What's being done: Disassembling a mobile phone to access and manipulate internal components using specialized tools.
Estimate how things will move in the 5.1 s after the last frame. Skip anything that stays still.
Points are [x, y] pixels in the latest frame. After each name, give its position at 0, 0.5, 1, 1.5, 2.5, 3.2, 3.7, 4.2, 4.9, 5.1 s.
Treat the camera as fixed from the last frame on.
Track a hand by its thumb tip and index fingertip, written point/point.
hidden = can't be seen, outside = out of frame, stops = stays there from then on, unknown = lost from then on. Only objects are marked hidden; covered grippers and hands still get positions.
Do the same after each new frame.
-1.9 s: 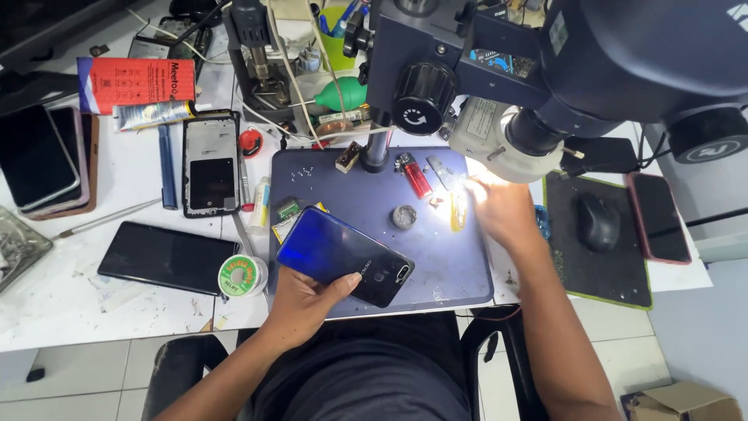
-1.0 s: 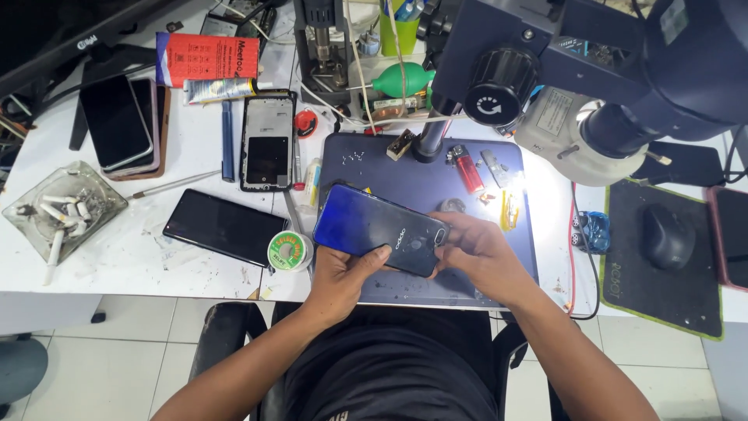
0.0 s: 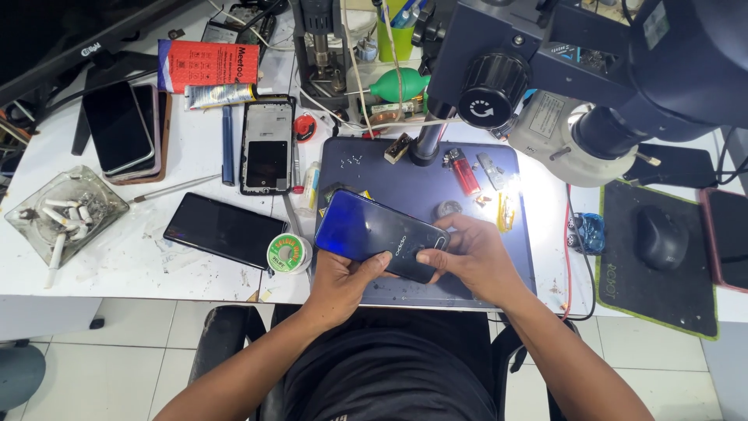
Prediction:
blue-black Oppo phone: [381, 235] [381, 238] [368, 228] [370, 228] [373, 227] [412, 268] [370, 265] [374, 264] [382, 248] [415, 241]
left hand: [388, 257]/[390, 240] [386, 254]/[389, 238] [378, 248]/[380, 230] [380, 248]/[379, 229] [361, 240]/[368, 257] [384, 298]/[398, 258] [393, 266]/[407, 234] [372, 238]/[405, 235] [372, 254]/[387, 214] [366, 234]/[369, 197]
right hand: [413, 269]/[420, 231] [418, 246]/[420, 251] [518, 190]/[521, 207] [527, 199]/[539, 191] [418, 265]/[406, 228] [438, 235]/[427, 210] [478, 258]/[467, 233] [460, 264]/[450, 241] [372, 301]/[410, 223] [427, 284]/[435, 215]

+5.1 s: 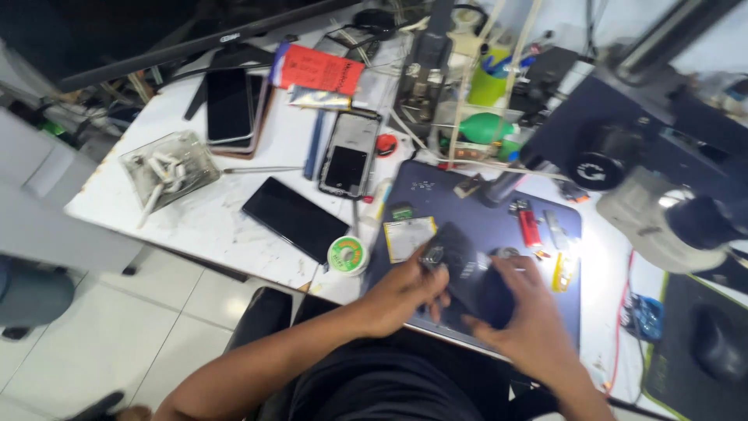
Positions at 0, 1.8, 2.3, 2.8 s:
long white cigarette: [150, 206] [225, 175] hidden hidden
left hand: [440, 259]/[444, 225] [299, 284]/[280, 214] unknown
right hand: [477, 323]/[500, 260] [464, 312]/[491, 255] [465, 312]/[490, 259] [533, 229]/[542, 218]

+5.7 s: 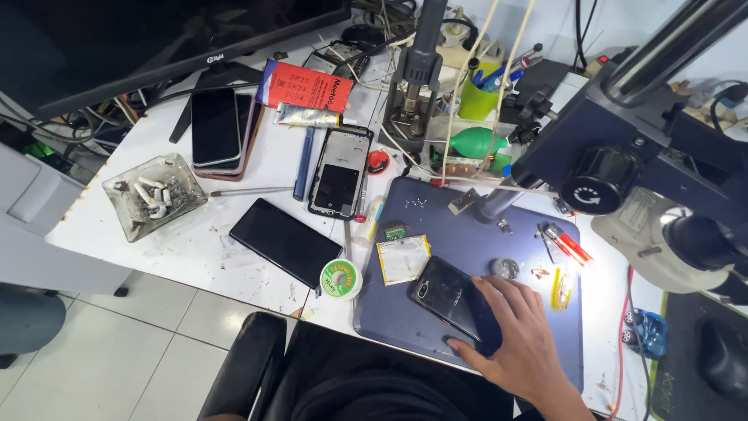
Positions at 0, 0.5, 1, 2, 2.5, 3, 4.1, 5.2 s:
green-labelled solder wire spool: [340, 278] [340, 278] [340, 278] [340, 278] [340, 278] [340, 278] [340, 278] [355, 259]
right hand: [450, 340]/[474, 283] [467, 327]/[492, 285] [479, 313]/[501, 281] [481, 310]/[498, 280] [487, 312]/[505, 278] [485, 310]/[505, 276] [478, 304]/[498, 271] [480, 313]/[505, 272]

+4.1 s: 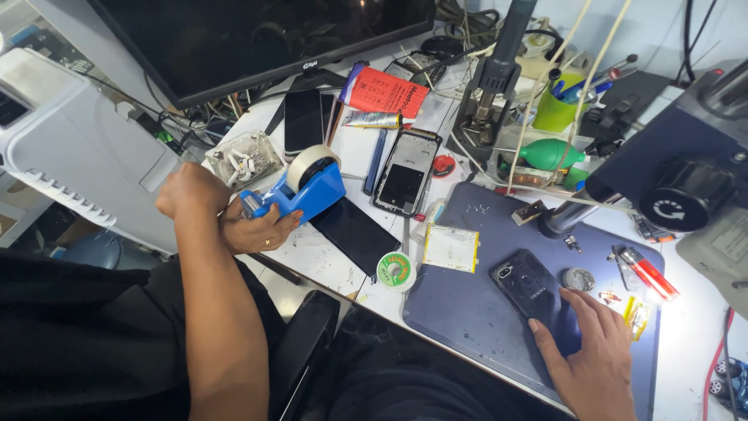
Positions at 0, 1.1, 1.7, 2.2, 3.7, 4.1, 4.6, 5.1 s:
blue-black Oppo phone: [538, 299] [538, 299] [538, 299] [538, 299] [538, 299] [553, 328] stops
scratched dark plastic prying sheet: hidden hidden hidden hidden [533, 403] [696, 365] [715, 375] [690, 364]
green-labelled solder wire spool: [395, 270] [415, 260] [399, 228] stops
white battery with yellow edges: [451, 248] [451, 248] [464, 259] [465, 273] stops
left hand: [220, 194]/[199, 186] [418, 266]/[423, 234] [470, 279]/[478, 237] [468, 290]/[477, 254] [526, 396]/[540, 390] [545, 359]/[564, 286] [543, 355]/[563, 306] [541, 352]/[561, 307]
right hand: [533, 324]/[559, 294] [534, 334]/[567, 295] [531, 343]/[555, 297] [530, 342]/[555, 295] outside/[536, 374] [627, 359]/[631, 379] [616, 355]/[629, 363] [613, 339]/[623, 352]

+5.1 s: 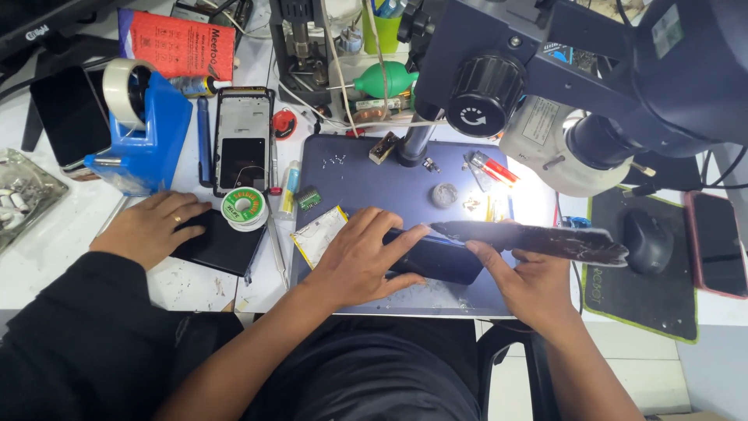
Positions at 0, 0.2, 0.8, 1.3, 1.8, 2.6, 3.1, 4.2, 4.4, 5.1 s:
blue-black Oppo phone: [427, 254] [426, 254] [431, 261] [430, 262] [426, 258] [427, 265] [431, 266] [440, 269] [444, 275] [433, 264]
scratched dark plastic prying sheet: [532, 240] [531, 234] [544, 224] [535, 235] [506, 294] [507, 280] [548, 264] [542, 255] [610, 269] [520, 262]
left hand: [423, 277]/[427, 230] [423, 277]/[426, 232] [425, 275]/[429, 240] [424, 275]/[433, 239] [424, 276]/[426, 234] [423, 271]/[417, 243] [432, 270]/[419, 255] [442, 267]/[435, 262] [412, 256]/[428, 268] [441, 278]/[408, 257]
right hand: [474, 242]/[485, 249] [466, 231]/[482, 245] [481, 262]/[486, 253] [477, 262]/[479, 258] [457, 266]/[456, 256] [451, 267]/[452, 270] [484, 284]/[544, 304] [478, 283]/[477, 275] [502, 274]/[504, 263] [447, 267]/[448, 256]

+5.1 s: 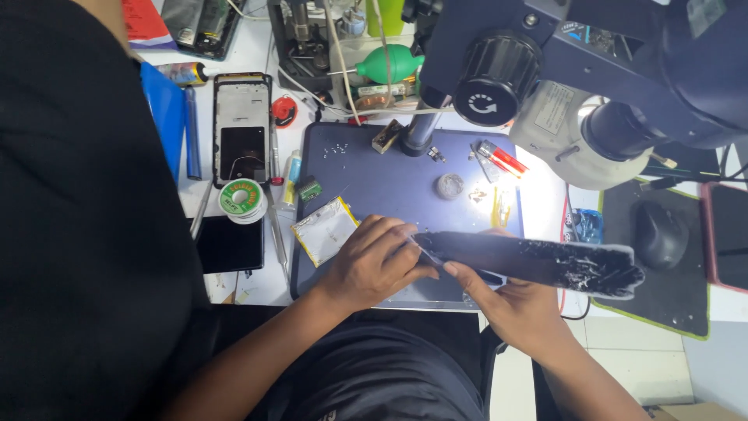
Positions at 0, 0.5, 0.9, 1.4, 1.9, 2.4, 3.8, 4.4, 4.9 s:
blue-black Oppo phone: [437, 260] [424, 256] [418, 248] [404, 244] [397, 241] [399, 295] [394, 309] [394, 306] [398, 286]
scratched dark plastic prying sheet: [528, 260] [505, 257] [490, 256] [444, 265] [446, 252] [530, 235] [510, 225] [500, 213] [505, 200]
left hand: [445, 274]/[411, 253] [435, 267]/[410, 254] [423, 272]/[389, 221] [418, 261]/[386, 216] [412, 259]/[388, 189] [409, 257]/[411, 250] [395, 228]/[437, 271] [420, 245]/[442, 288] [426, 210]/[441, 252]
right hand: [451, 264]/[452, 252] [423, 255]/[441, 255] [412, 249]/[435, 250] [402, 246]/[406, 250] [400, 229]/[409, 210] [451, 252]/[444, 277] [432, 250]/[452, 264] [428, 245]/[446, 248] [439, 238]/[456, 234]

